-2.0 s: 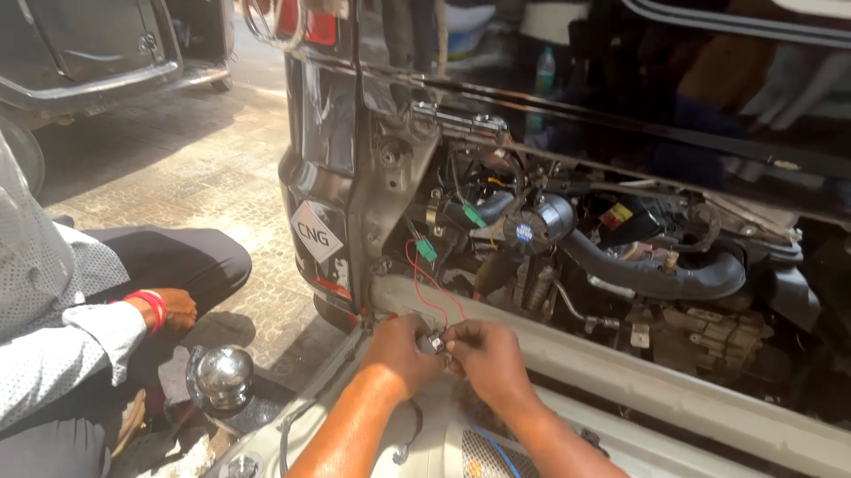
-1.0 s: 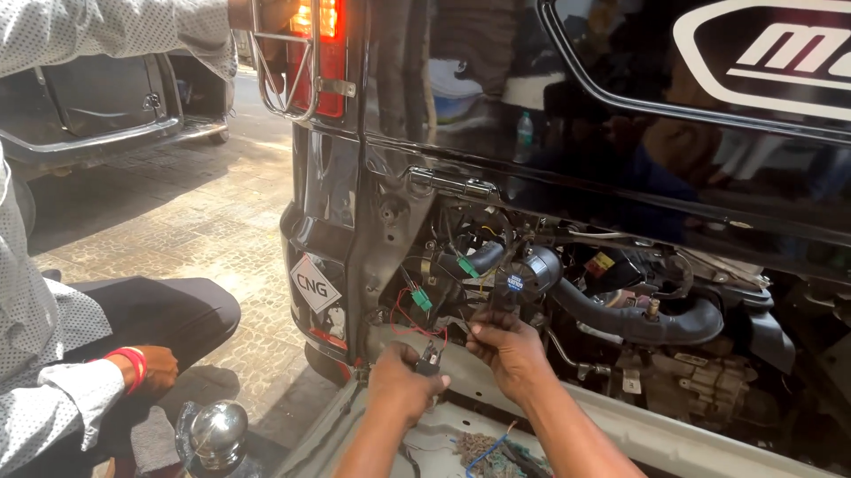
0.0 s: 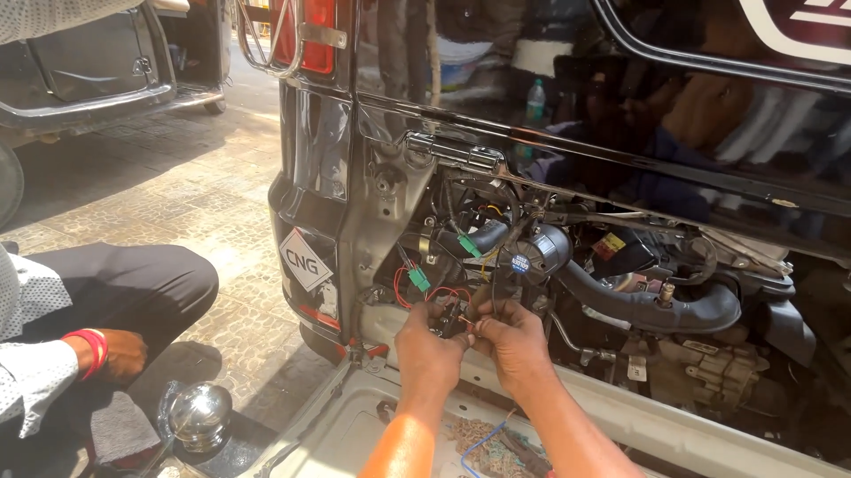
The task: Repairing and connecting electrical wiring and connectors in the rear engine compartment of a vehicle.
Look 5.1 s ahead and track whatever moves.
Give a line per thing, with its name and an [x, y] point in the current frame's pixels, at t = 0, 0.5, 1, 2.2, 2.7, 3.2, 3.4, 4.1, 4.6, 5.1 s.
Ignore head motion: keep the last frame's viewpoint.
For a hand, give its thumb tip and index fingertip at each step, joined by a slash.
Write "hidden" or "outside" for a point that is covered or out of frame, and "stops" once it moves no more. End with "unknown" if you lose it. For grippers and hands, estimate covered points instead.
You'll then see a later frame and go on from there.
small black relay: [443, 323] [441, 323] [445, 325] [439, 324] [437, 324] [439, 327] [441, 327] [434, 332] [458, 352] [464, 356]
red wires with green connector: [425, 296] [424, 296] [425, 297] [418, 296] [422, 295] [423, 296] [421, 295] [422, 300] [436, 309] [441, 309]
left hand: [470, 336]/[445, 312] [468, 336]/[441, 314] [471, 338]/[442, 315] [459, 340]/[436, 312] [448, 339]/[436, 304] [443, 342]/[441, 310] [441, 341]/[444, 311] [443, 336]/[446, 315] [447, 362]/[460, 335] [459, 366]/[462, 339]
right hand: [478, 323]/[481, 308] [480, 323]/[483, 311] [482, 324]/[483, 311] [495, 325]/[494, 312] [500, 324]/[498, 317] [496, 327]/[496, 318] [492, 334]/[491, 323] [484, 390]/[479, 371] [483, 360]/[482, 347] [484, 365]/[478, 348]

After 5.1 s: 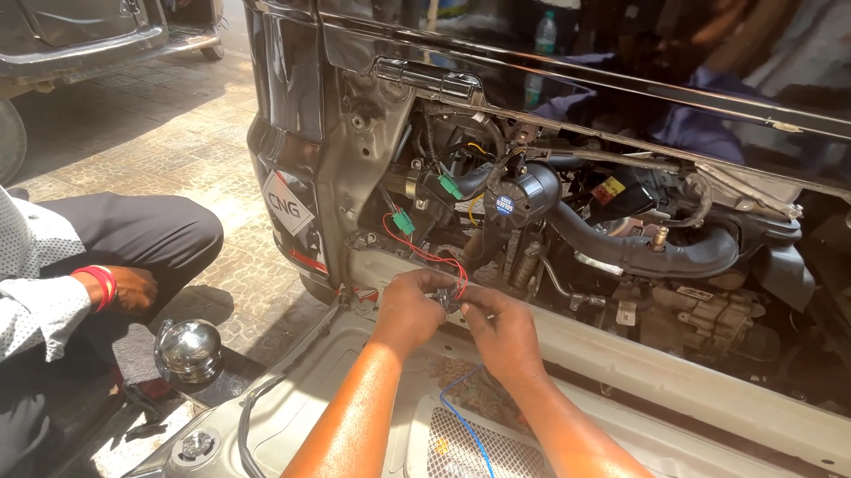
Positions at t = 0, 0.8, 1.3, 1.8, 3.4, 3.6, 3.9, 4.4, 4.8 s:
small black relay: [448, 300] [460, 303] [475, 296] [474, 300] [444, 300] [442, 285] [437, 292] [430, 299] [436, 309]
red-handled pliers: [520, 400] [520, 400] [520, 400] [520, 400] [520, 400] [534, 397] [535, 345] [472, 333] [485, 340]
dirty greenish rag: [475, 390] [475, 390] [475, 390] [475, 390] [475, 390] [475, 390] [517, 384] [501, 400] [509, 402]
left hand: [443, 310]/[448, 284] [469, 322]/[460, 300] [484, 314]/[475, 309] [482, 312]/[472, 315] [441, 319]/[427, 303] [444, 303]/[434, 293] [433, 277]/[442, 287] [427, 279]/[440, 294] [446, 287]/[448, 300]
right hand: [466, 308]/[461, 291] [473, 290]/[461, 300] [485, 285]/[476, 290] [483, 288]/[475, 292] unknown

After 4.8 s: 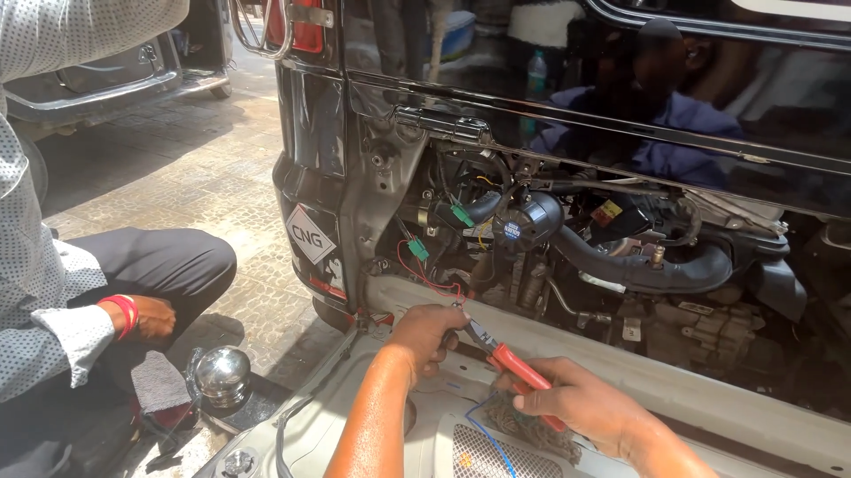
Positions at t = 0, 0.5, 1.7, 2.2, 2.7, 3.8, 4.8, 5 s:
small black relay: [451, 333] [446, 317] [431, 310] [435, 314] [433, 311] [450, 320] [467, 325] [468, 324]
red-handled pliers: [508, 360] [509, 358] [515, 356] [513, 402] [514, 417] stops
dirty greenish rag: [529, 421] [532, 420] [534, 421] [522, 403] [517, 396] [500, 389] stops
red wires with green connector: [428, 280] [429, 278] [426, 275] [426, 278] [425, 276] [427, 280] [451, 279] [450, 278]
left hand: [460, 312]/[462, 325] [477, 330]/[462, 323] [465, 330]/[439, 297] [455, 342]/[445, 309] [448, 334]/[436, 303] [458, 345]/[438, 314] [484, 349]/[458, 334] [477, 343]/[459, 319]
right hand: [516, 404]/[503, 383] [528, 414]/[506, 389] [530, 414]/[507, 389] [530, 434]/[518, 414] [548, 447]/[526, 415] [487, 310]/[491, 307] [502, 305]/[496, 318] [488, 314]/[484, 311]

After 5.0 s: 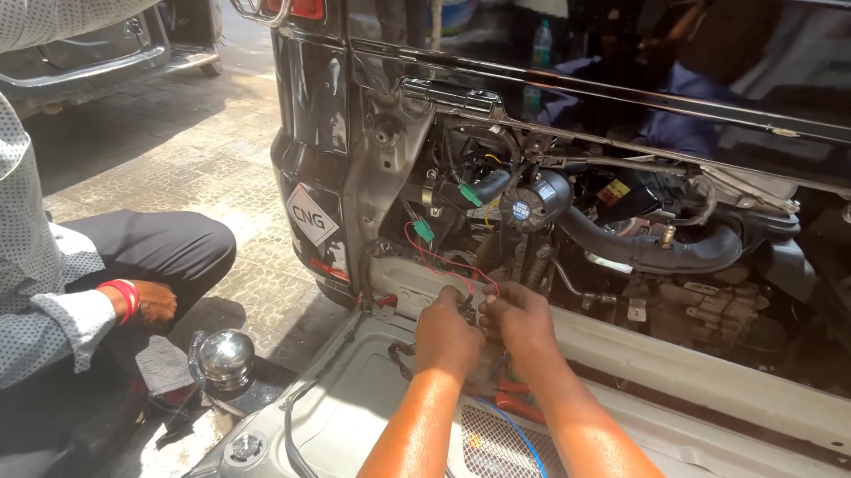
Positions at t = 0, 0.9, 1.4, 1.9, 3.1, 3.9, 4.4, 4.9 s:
red wires with green connector: [449, 263] [440, 267] [443, 271] [459, 259] [443, 267] [431, 286] [439, 264] [446, 280]
left hand: [477, 329]/[459, 304] [480, 332]/[465, 316] [481, 325]/[467, 330] [500, 364]/[481, 348] [478, 319]/[471, 321] [440, 356]/[422, 346] [439, 323]/[439, 314] [473, 313]/[466, 318]
right hand: [488, 299]/[484, 296] [471, 304]/[465, 304] [472, 303]/[468, 316] [502, 286]/[502, 294] [481, 301]/[479, 317] [470, 338]/[469, 331] [483, 308]/[481, 303] [491, 319]/[493, 288]

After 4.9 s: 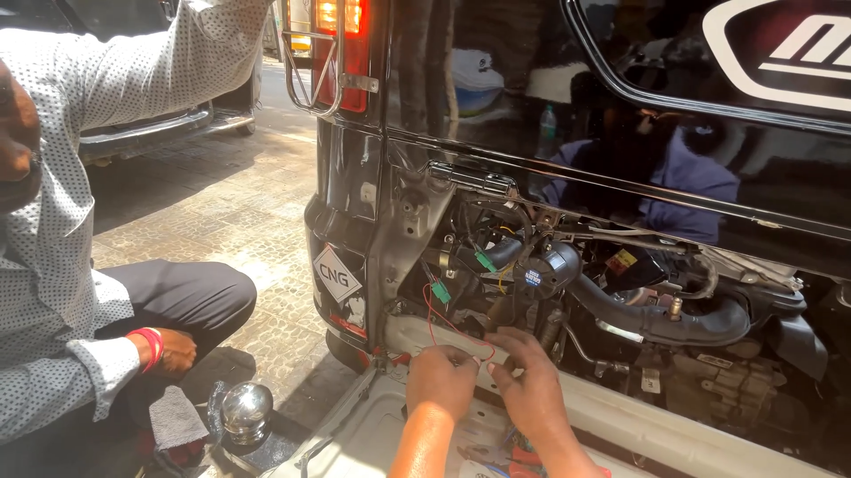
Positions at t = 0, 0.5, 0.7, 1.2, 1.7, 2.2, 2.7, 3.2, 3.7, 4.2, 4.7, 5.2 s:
small black relay: hidden hidden hidden hidden hidden hidden hidden [389, 325] [412, 334] [423, 342] [436, 349] [441, 349]
red wires with green connector: [451, 328] [441, 332] [434, 330] [430, 319] [433, 321] [435, 321] [434, 322] [415, 325] [425, 321] [415, 306] stops
thin black wire with copper tip: hidden hidden hidden hidden hidden hidden hidden hidden [457, 325] [458, 351] [465, 342] [465, 338]
left hand: [476, 362]/[470, 367] [386, 322]/[373, 326] [379, 327]/[368, 329] [391, 336]/[378, 337] [393, 336]/[378, 337] [392, 338]/[378, 337] [391, 345]/[378, 341] [386, 334]/[394, 316] [418, 344]/[416, 322] [429, 354]/[427, 329] [442, 365]/[440, 338] [445, 366]/[448, 333]
right hand: [494, 368]/[496, 337] [502, 336]/[491, 336] [487, 336]/[475, 342] [458, 287]/[457, 296] [451, 273]/[454, 275] [452, 275]/[455, 272] [455, 277]/[462, 276] [462, 293]/[464, 291] [462, 330]/[462, 328] [459, 354]/[460, 350] [466, 345]/[460, 337] [467, 345]/[461, 335]

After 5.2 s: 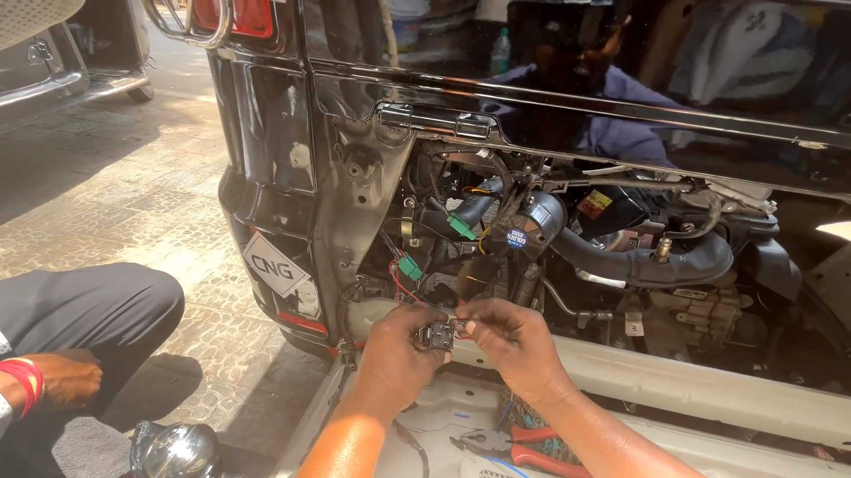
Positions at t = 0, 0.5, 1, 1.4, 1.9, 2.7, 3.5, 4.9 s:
thin black wire with copper tip: [464, 320] [468, 316] [466, 318] [464, 319] [464, 325] [466, 326] [462, 337] [449, 298]
left hand: [445, 356]/[444, 317] [444, 354]/[446, 307] [444, 354]/[448, 309] [447, 356]/[447, 322] [449, 356]/[441, 326] [441, 356]/[449, 306] [437, 368]/[445, 326] [400, 302]/[393, 297]
right hand: [468, 327]/[459, 317] [472, 321]/[463, 313] [470, 324]/[461, 315] [468, 325]/[460, 315] [465, 334]/[457, 320] [474, 334]/[463, 326] [467, 342]/[460, 338] [451, 312]/[450, 291]

